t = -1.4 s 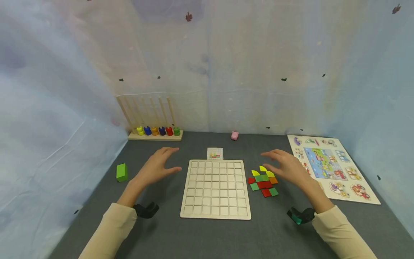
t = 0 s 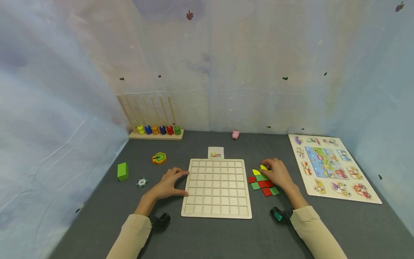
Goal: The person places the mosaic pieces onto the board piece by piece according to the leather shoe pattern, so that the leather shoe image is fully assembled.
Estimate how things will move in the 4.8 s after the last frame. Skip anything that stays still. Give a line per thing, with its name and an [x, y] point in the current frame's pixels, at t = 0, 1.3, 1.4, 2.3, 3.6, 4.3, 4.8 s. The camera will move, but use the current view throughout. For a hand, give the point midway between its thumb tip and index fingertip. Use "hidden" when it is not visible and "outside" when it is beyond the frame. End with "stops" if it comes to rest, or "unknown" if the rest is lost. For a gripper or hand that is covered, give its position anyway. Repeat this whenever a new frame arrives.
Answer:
yellow quarter-circle tile: [263, 168] [203, 181] stops
yellow quarter-circle tile: [256, 172] [256, 172] [256, 172] [256, 172] [254, 171] [223, 180] [216, 183]
right hand: [259, 168] [199, 182] [198, 184] [208, 180] [250, 172] [220, 179] [212, 181]

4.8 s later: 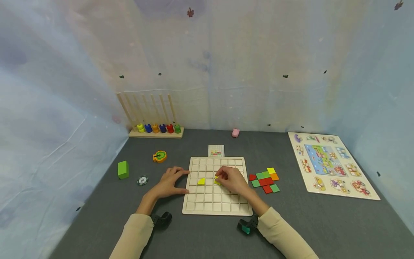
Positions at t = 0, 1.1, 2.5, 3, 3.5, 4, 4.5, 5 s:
orange square tile: [274, 177] [274, 177] [274, 177] [274, 177] [274, 177] [276, 178] [264, 172] [220, 183]
right hand: [213, 179] [228, 180] [270, 172] [270, 172] [270, 172] [272, 178] [258, 175] [217, 182]

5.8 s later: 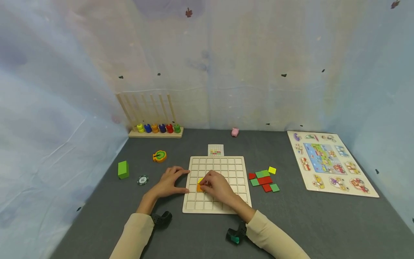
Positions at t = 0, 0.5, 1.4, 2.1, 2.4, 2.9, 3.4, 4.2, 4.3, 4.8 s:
yellow square tile: [272, 170] [272, 170] hidden [272, 170] [273, 171] [249, 171] [214, 185] [208, 187] stops
right hand: [197, 187] [203, 184] [251, 172] [267, 172] [269, 172] [246, 172] [213, 187] [207, 191] [207, 191] [219, 179]

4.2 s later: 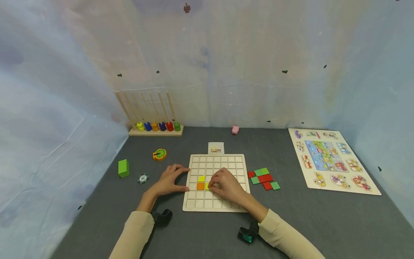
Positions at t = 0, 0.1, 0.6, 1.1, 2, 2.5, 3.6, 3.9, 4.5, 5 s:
green square tile: [258, 173] [258, 173] [258, 173] [258, 173] [258, 173] [258, 173] [258, 173] [259, 170] [214, 186] [201, 194]
right hand: [207, 189] [207, 189] [219, 178] [244, 173] [259, 181] [260, 183] [256, 173] [253, 172] [210, 187] [198, 199]

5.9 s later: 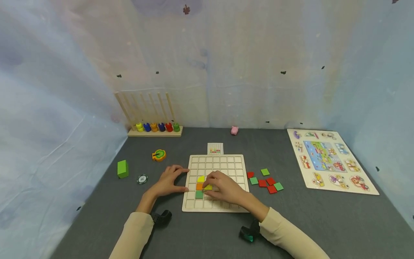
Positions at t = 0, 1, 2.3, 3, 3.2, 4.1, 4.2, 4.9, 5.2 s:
green square tile: [254, 181] [253, 180] [236, 182] [211, 194] [209, 195] [250, 169] [253, 168] stops
red square tile: [263, 183] [263, 183] [263, 183] [263, 183] [263, 183] [263, 183] [263, 183] [262, 182] [249, 182]
right hand: [202, 192] [247, 182] [233, 183] [210, 197] [208, 199] [249, 172] [252, 171] [259, 183] [246, 184]

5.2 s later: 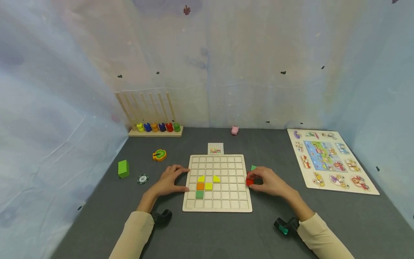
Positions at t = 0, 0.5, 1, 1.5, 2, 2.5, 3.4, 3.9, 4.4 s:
red square tile: [250, 182] [212, 194] [208, 194] stops
red square tile: [271, 181] [271, 181] [271, 181] [271, 181] [271, 181] [272, 180] [227, 190] [217, 195] [216, 194]
right hand: [246, 184] [209, 197] [205, 199] [227, 186] [259, 179] [268, 181] [224, 194] [216, 199] [217, 198]

